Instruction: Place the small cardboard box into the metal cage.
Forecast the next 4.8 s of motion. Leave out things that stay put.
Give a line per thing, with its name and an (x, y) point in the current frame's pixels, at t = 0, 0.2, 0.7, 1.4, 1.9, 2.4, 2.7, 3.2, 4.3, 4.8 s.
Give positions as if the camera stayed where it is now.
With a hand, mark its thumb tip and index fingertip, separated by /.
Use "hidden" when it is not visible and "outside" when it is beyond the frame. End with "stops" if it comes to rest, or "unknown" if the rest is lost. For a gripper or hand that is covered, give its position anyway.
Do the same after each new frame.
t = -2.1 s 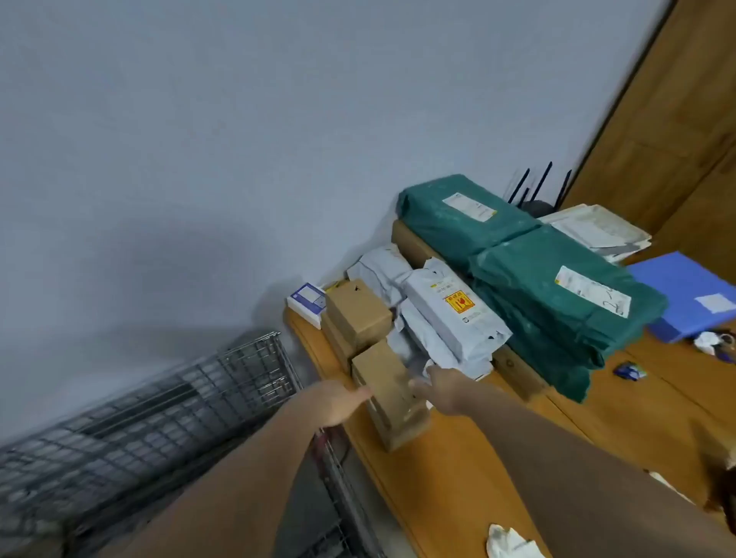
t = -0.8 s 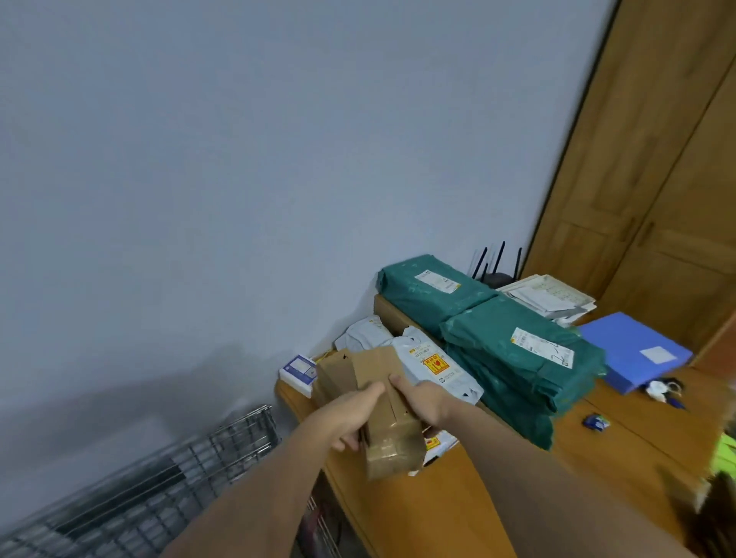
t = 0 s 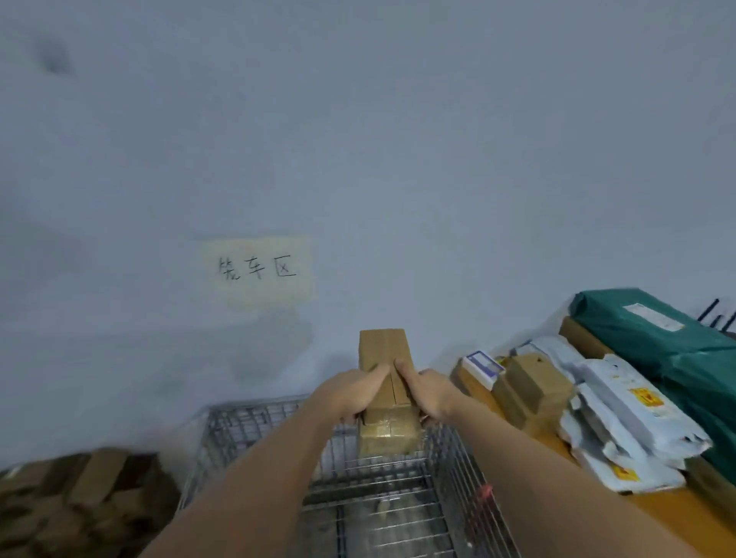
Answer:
long taped cardboard box stack: (386, 391) (290, 424) (263, 439) (262, 506) (254, 499) (245, 504) stops
left hand: (388, 362)/(375, 401) (291, 390)/(279, 426) (260, 413)/(251, 453) (258, 501)/(252, 512) (248, 497)/(245, 513) (238, 519)/(239, 545) (234, 516)/(247, 526) (252, 505)/(253, 509) (361, 256)/(345, 269) (507, 333)/(485, 337)
right hand: (397, 354)/(401, 395) (301, 388)/(306, 429) (267, 409)/(277, 443) (266, 496)/(266, 510) (257, 494)/(259, 504) (248, 491)/(257, 505) (246, 487)/(254, 504) (260, 490)/(268, 486) (382, 258)/(401, 251) (587, 369)/(619, 371)

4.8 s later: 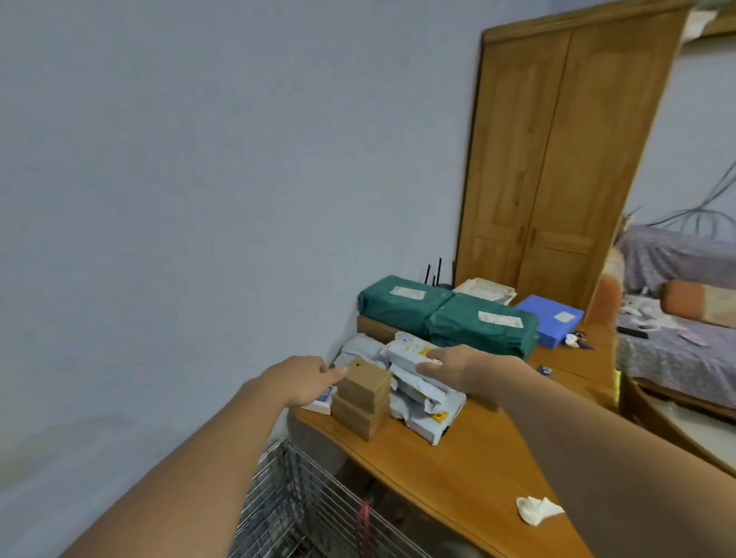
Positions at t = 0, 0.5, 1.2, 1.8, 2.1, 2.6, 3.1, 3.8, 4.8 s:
small cardboard box stack with black mark: (362, 397) (362, 397) (364, 390) (366, 374) (362, 324) (322, 300) (117, 519) outside outside
left hand: (347, 365)/(326, 375) (371, 365)/(353, 373) (365, 373)/(357, 407) (362, 358)/(360, 387) (350, 303)/(354, 335) (304, 275)/(308, 315) (85, 488)/(105, 544) outside outside
right hand: (414, 363)/(428, 351) (400, 362)/(405, 365) (366, 375)/(371, 375) (366, 358)/(372, 377) (364, 304)/(366, 326) (324, 277)/(327, 303) (106, 495)/(133, 526) outside outside

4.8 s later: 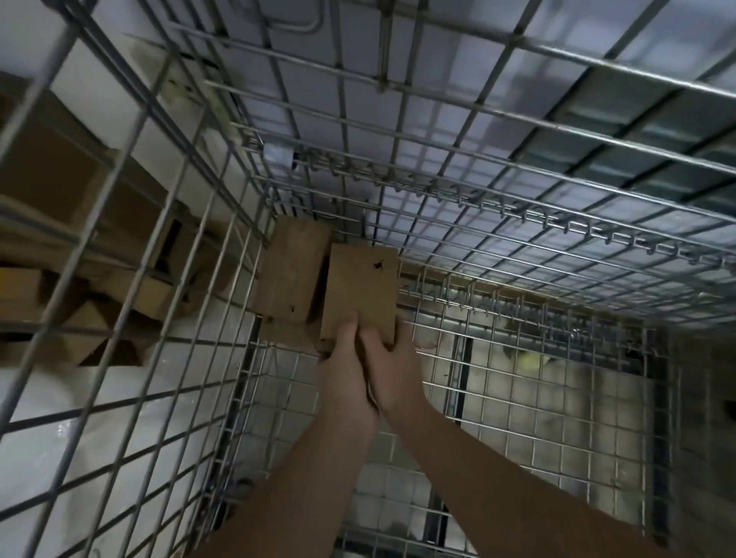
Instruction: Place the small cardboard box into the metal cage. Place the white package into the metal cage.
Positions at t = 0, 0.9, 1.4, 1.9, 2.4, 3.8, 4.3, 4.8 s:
small cardboard box stack with black mark: (361, 296) (358, 272) (353, 285) (353, 295) stops
left hand: (360, 313)/(371, 324) (352, 269)/(376, 296) (336, 284)/(320, 319) unknown
right hand: (358, 320)/(369, 313) (342, 289)/(367, 283) (359, 295)/(382, 275) unknown

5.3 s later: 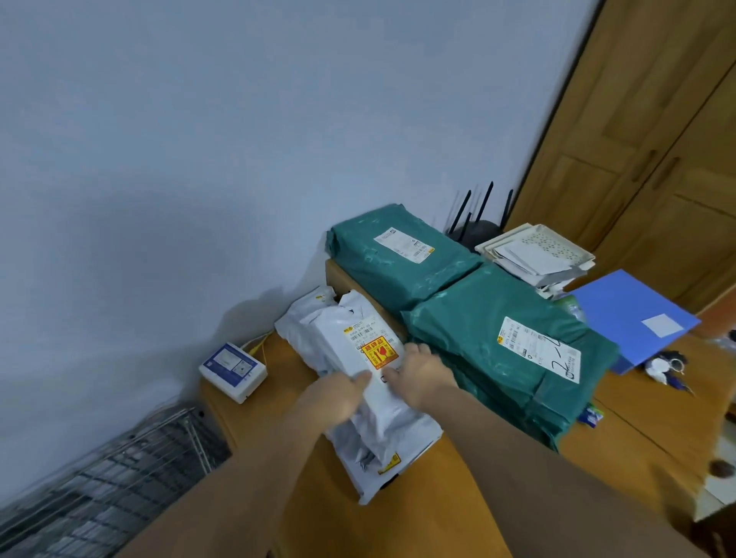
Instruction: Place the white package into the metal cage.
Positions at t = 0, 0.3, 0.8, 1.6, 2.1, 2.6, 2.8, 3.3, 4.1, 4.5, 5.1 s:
white package with shipping label and fragile sticker: (370, 359) (341, 320) (228, 356) outside outside outside outside outside outside hidden hidden
left hand: (367, 368)/(350, 393) (314, 312)/(302, 343) (177, 333)/(175, 383) unknown
right hand: (387, 364)/(409, 350) (350, 320)/(381, 304) (232, 363)/(293, 326) outside outside outside outside outside outside outside unknown

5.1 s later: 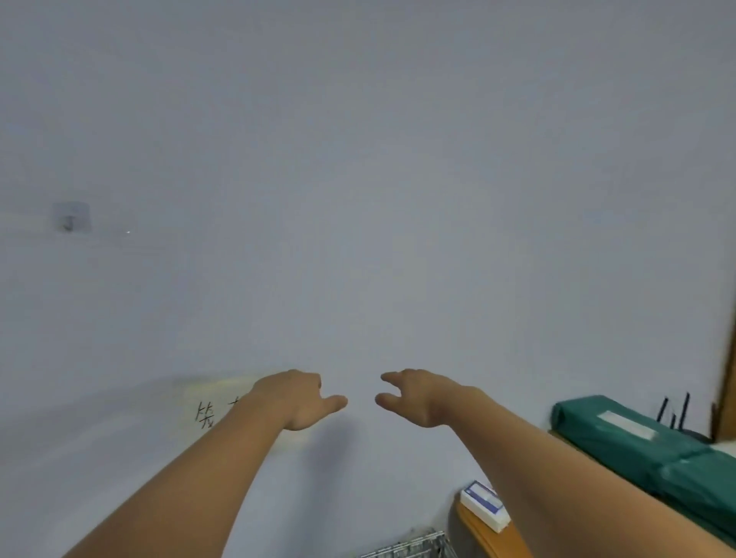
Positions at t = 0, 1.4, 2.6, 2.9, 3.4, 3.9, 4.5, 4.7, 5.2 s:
crumpled white package with fragile sticker: (622, 556) (622, 556) (628, 474) (615, 397) (515, 412) (341, 486) outside outside outside
left hand: (345, 397)/(317, 385) (650, 532)/(621, 543) (637, 475)/(624, 480) (614, 390)/(598, 396) (514, 409)/(503, 416) (334, 488)/(326, 507) outside outside outside
right hand: (378, 394)/(386, 372) (703, 557)/outside (656, 470)/(691, 492) (650, 387)/(675, 412) (539, 406)/(568, 430) (358, 475)/(386, 490) outside outside outside

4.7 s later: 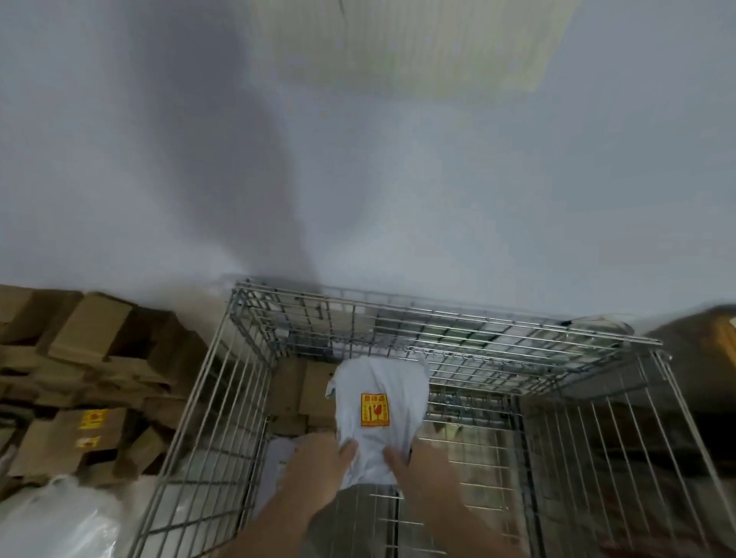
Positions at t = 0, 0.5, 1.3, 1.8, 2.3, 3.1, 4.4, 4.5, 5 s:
left hand: (353, 438)/(343, 462) (360, 426)/(354, 434) (359, 427)/(352, 434) (390, 433)/(377, 436) outside/(619, 93) unknown
right hand: (385, 444)/(394, 459) (381, 429)/(387, 438) (381, 427)/(386, 430) (413, 426)/(418, 410) outside unknown

